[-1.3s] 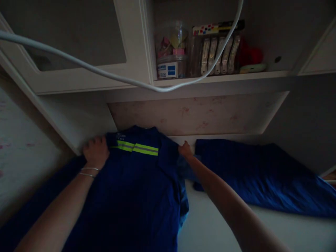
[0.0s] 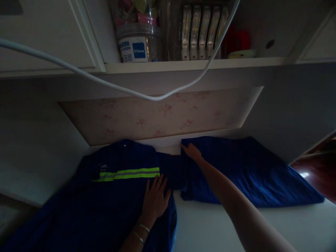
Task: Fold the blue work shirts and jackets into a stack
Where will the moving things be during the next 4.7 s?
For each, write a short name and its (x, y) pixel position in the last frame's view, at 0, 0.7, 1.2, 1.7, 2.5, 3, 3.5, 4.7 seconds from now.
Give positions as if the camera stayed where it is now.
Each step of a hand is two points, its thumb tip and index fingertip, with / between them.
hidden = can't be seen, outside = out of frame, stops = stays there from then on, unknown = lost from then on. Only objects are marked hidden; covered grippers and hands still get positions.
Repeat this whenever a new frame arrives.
royal blue work shirt with wide reflective stripe: (247, 172) (234, 168) (236, 194) (261, 236) outside (171, 238) (124, 208) (112, 212)
navy work shirt with thin reflective stripe: hidden hidden hidden hidden (247, 178) (247, 178) (247, 178) (245, 171)
left hand: (170, 191)/(168, 179) (171, 182)/(168, 172) (168, 181)/(167, 173) (219, 211)/(215, 194) outside unknown
right hand: (183, 146)/(188, 149) (189, 144)/(188, 146) outside (275, 224)/(262, 213) (289, 233)/(283, 227) unknown

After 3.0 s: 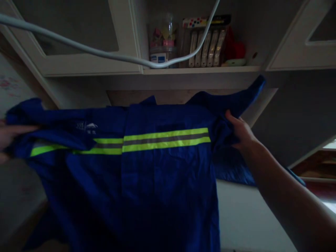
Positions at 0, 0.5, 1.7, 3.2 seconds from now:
royal blue work shirt with wide reflective stripe: (168, 191) (138, 169) (129, 172) (129, 172)
navy work shirt with thin reflective stripe: (236, 169) (236, 169) (239, 162) (245, 196)

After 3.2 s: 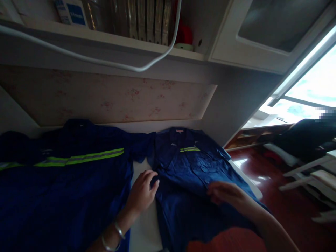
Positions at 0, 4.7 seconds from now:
navy work shirt with thin reflective stripe: (197, 182) (75, 186)
left hand: (157, 180)/(158, 174) (105, 207)/(108, 196)
right hand: (211, 178)/(206, 176) (201, 179)/(202, 185)

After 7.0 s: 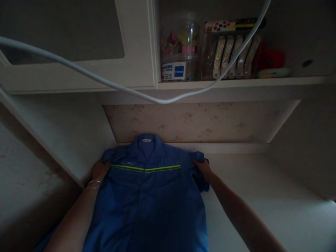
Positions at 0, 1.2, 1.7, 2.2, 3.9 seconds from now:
light blue work shirt with thin reflective stripe: (147, 200) (133, 249) (133, 249) (133, 249) outside
left hand: (112, 157)/(110, 161) outside outside outside unknown
right hand: (194, 160)/(196, 158) outside outside outside (277, 197)/(278, 181)

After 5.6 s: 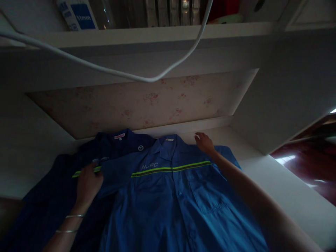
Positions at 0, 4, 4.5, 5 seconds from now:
light blue work shirt with thin reflective stripe: (176, 206) outside outside (202, 220)
right hand: (196, 136)/(194, 134) outside unknown

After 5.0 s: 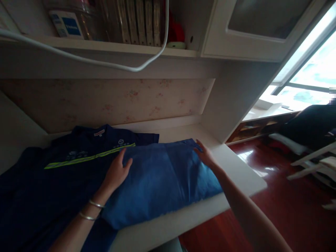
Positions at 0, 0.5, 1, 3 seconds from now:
navy work shirt with thin reflective stripe: (66, 189) (66, 189) (66, 189) (135, 197)
light blue work shirt with thin reflective stripe: (163, 181) (177, 160) (182, 144) (200, 143)
left hand: (132, 158)/(127, 148) (158, 153)/(156, 146) (166, 139)/(164, 135) outside/(188, 240)

